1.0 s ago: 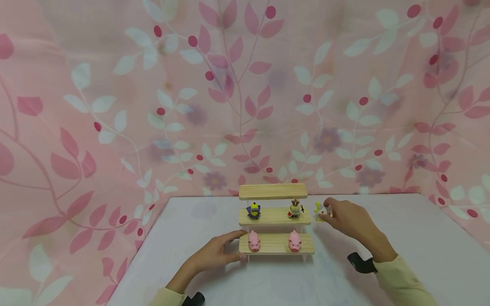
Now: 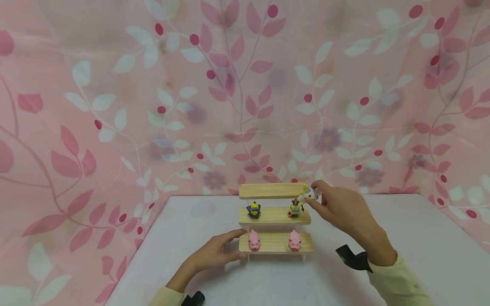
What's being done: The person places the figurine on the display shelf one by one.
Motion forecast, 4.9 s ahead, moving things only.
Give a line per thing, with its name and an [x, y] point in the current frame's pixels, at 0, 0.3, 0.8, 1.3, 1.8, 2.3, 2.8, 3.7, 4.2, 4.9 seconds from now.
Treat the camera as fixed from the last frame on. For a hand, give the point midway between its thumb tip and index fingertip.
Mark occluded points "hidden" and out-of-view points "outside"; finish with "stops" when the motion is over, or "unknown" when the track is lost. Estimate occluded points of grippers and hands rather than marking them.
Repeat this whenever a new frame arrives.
yellow and white figurine: [308, 195] [290, 192] [267, 185] [254, 183] stops
right hand: [309, 197] [290, 194] [267, 188] [254, 185] [250, 183] stops

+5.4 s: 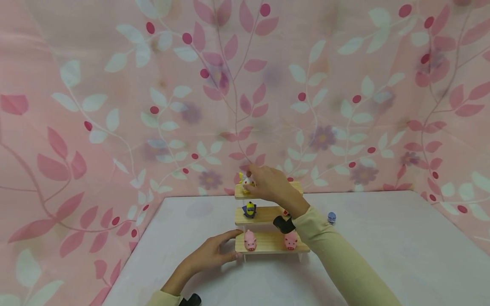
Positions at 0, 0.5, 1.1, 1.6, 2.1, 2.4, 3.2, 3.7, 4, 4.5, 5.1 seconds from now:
right hand: [245, 183] [244, 182] [245, 181] [245, 180] [248, 178] [260, 178] [282, 192] [301, 201] [314, 205] [328, 210] [331, 212]

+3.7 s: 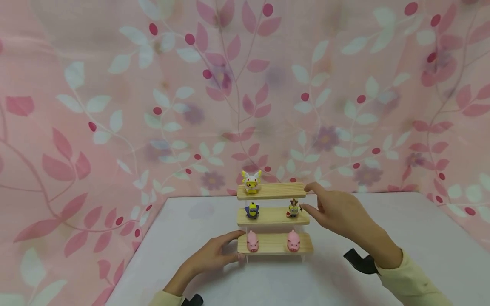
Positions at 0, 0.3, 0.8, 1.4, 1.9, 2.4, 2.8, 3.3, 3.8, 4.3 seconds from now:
small blue figurine: [334, 220] [334, 220] [334, 220] [334, 220] [334, 220] [334, 220] [333, 220] [335, 219] [334, 215] [330, 207]
right hand: [304, 202] [317, 206] [331, 211] [334, 213] [335, 215] [336, 218] [335, 220] [335, 221] [333, 217] [330, 208]

